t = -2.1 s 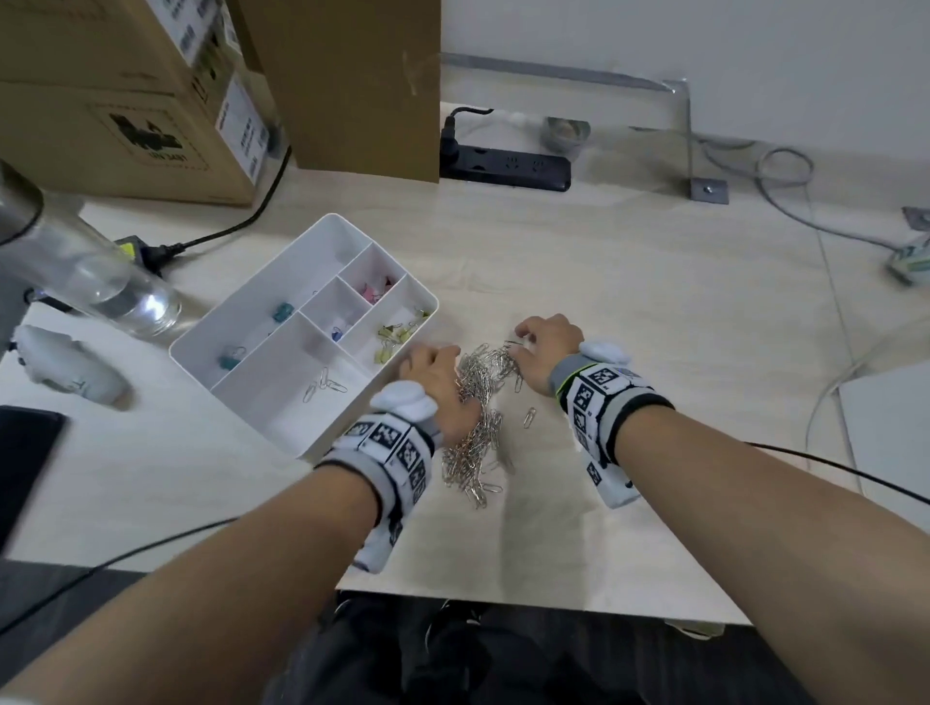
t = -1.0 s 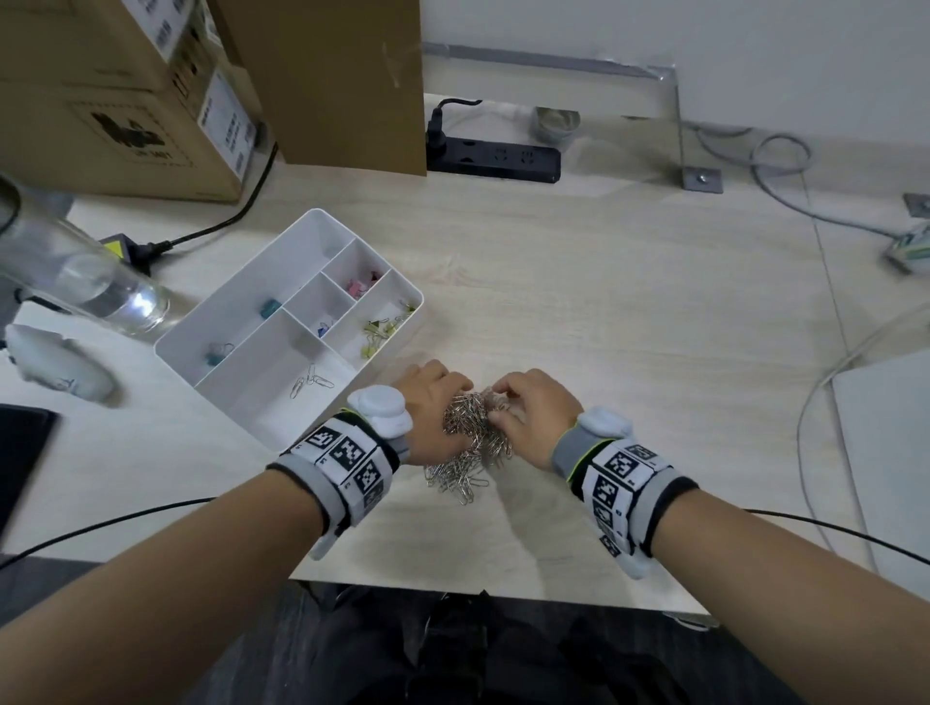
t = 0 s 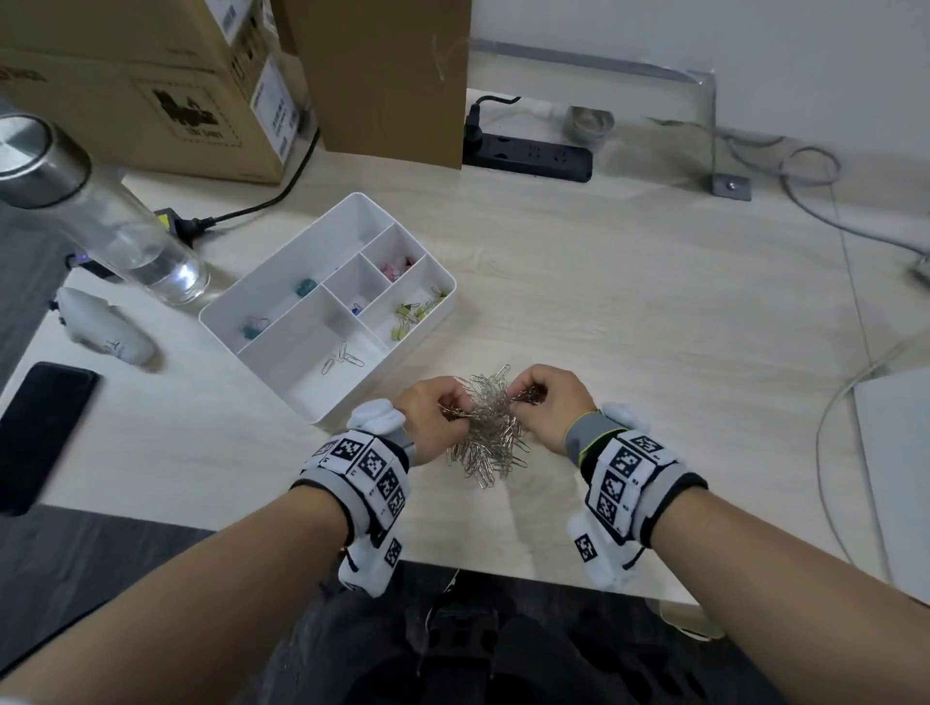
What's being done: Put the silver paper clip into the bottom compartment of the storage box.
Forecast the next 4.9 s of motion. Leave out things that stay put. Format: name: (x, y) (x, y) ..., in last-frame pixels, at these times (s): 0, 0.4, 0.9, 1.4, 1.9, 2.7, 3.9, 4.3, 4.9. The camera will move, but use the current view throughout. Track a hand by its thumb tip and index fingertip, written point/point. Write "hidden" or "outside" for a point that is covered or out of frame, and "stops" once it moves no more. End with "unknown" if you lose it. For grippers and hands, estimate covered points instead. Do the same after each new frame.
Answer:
bunch of silver paper clips: (490, 413) (467, 398) (332, 342) (317, 359) (317, 359) (317, 359) (317, 359) hidden hidden
bunch of silver paper clips: hidden hidden hidden hidden (479, 422) (493, 433) (414, 375) (314, 349) (323, 361)
left hand: (474, 430)/(473, 416) (455, 416)/(450, 398) (327, 362)/(316, 348) (306, 335)/(313, 330) (444, 398)/(439, 348) (484, 465)/(479, 408) (406, 394)/(398, 381) (313, 362)/(304, 351) (328, 319)/(328, 318)
right hand: (513, 406)/(508, 401) (480, 399)/(479, 388) (356, 347)/(343, 336) (361, 329)/(334, 326) (513, 346)/(503, 340) (483, 473)/(496, 403) (436, 386)/(429, 377) (331, 355)/(320, 346) (409, 314)/(404, 315)

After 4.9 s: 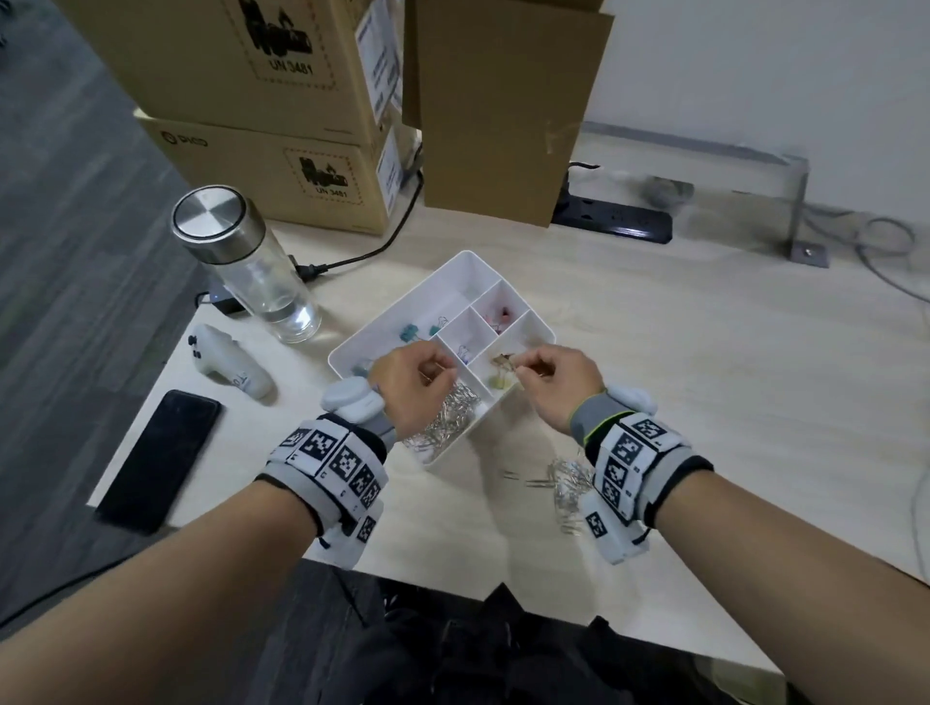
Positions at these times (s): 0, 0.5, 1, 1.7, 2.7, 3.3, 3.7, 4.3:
bunch of silver paper clips: hidden (579, 492) (579, 490) (581, 492) (508, 403) (443, 406) hidden hidden
left hand: (455, 372)/(453, 370) (533, 498)/(530, 445) (540, 443)/(548, 414) (565, 495)/(566, 472) (505, 414)/(501, 408) (432, 389)/(432, 389) (526, 457)/(525, 418) (571, 518)/(582, 462)
right hand: (523, 369)/(516, 369) (606, 460)/(608, 451) (596, 457)/(587, 438) (576, 507)/(580, 481) (520, 415)/(528, 413) (462, 383)/(456, 385) (563, 431)/(562, 424) (576, 523)/(587, 482)

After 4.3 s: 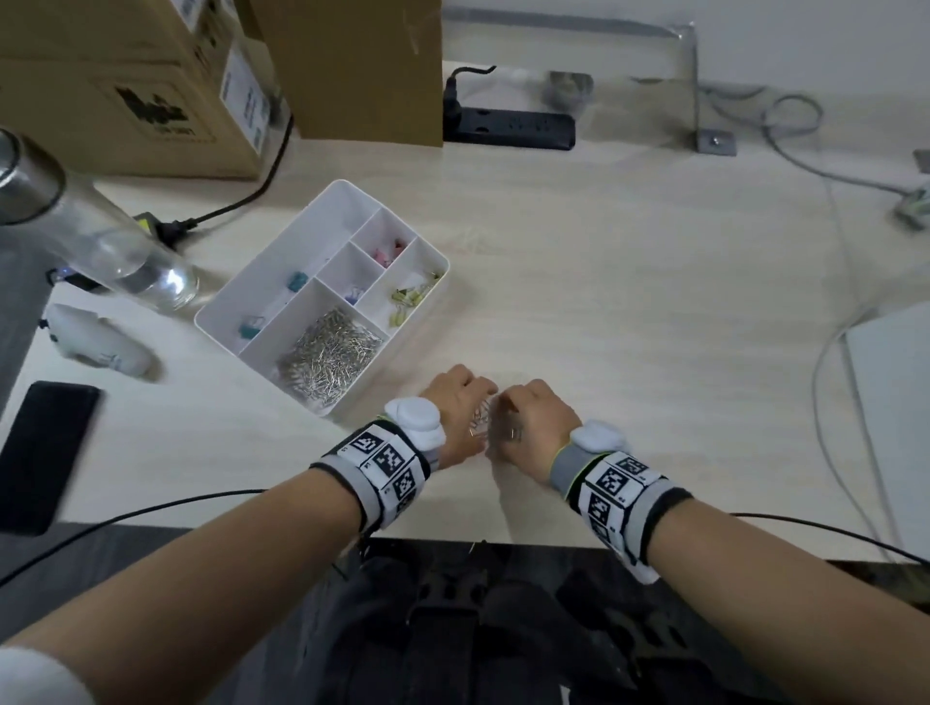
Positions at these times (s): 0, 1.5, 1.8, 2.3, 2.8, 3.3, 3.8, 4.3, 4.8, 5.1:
small bunch of silver paper clips: (493, 420) (436, 365) (342, 336) (331, 354) hidden hidden hidden hidden hidden hidden
silver paper clip: hidden (468, 443) (468, 443) (468, 443) (468, 443) (479, 444) (484, 427) (483, 424) (479, 430) (442, 375)
left hand: (484, 445)/(493, 388) (433, 375)/(428, 366) (347, 351)/(331, 341) (313, 349)/(310, 336) (459, 438)/(468, 401) (478, 455)/(479, 431) (478, 441)/(472, 442) (478, 424)/(493, 400) (469, 422)/(467, 417) (438, 375)/(435, 377)
right hand: (489, 449)/(500, 408) (441, 374)/(445, 367) (347, 350)/(349, 338) (354, 334)/(350, 332) (517, 424)/(522, 406) (502, 447)/(505, 431) (520, 431)/(527, 435) (505, 451)/(512, 434) (516, 445)/(516, 445) (523, 443)/(520, 437)

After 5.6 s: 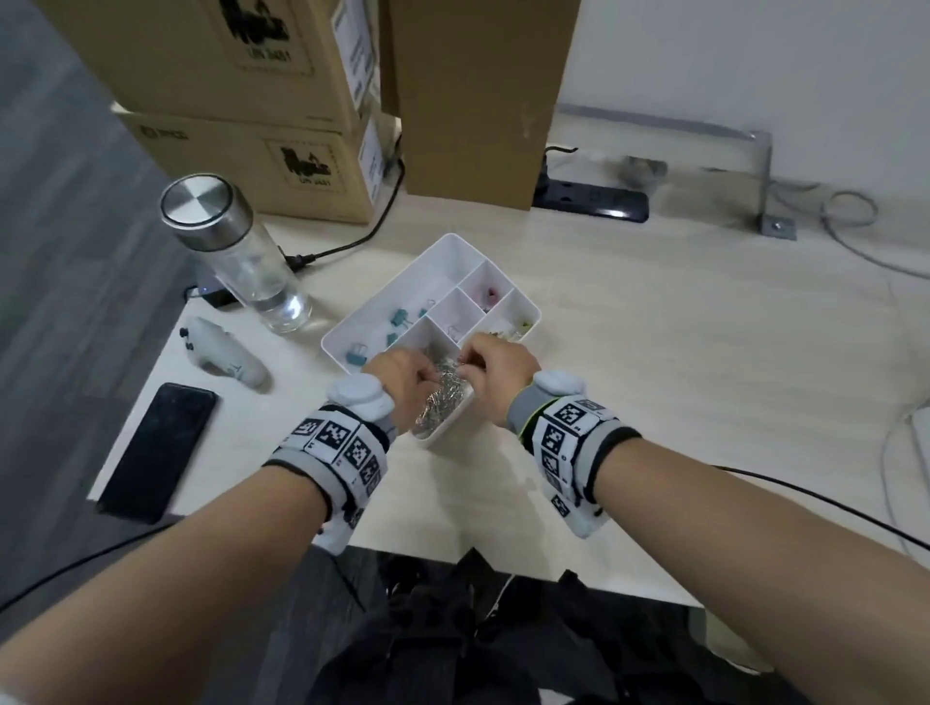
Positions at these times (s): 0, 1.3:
white compartment storage box: (432, 331) (517, 296)
left hand: (434, 379)/(434, 379) (368, 298)/(371, 282)
right hand: (458, 369)/(463, 366) (495, 352)/(519, 361)

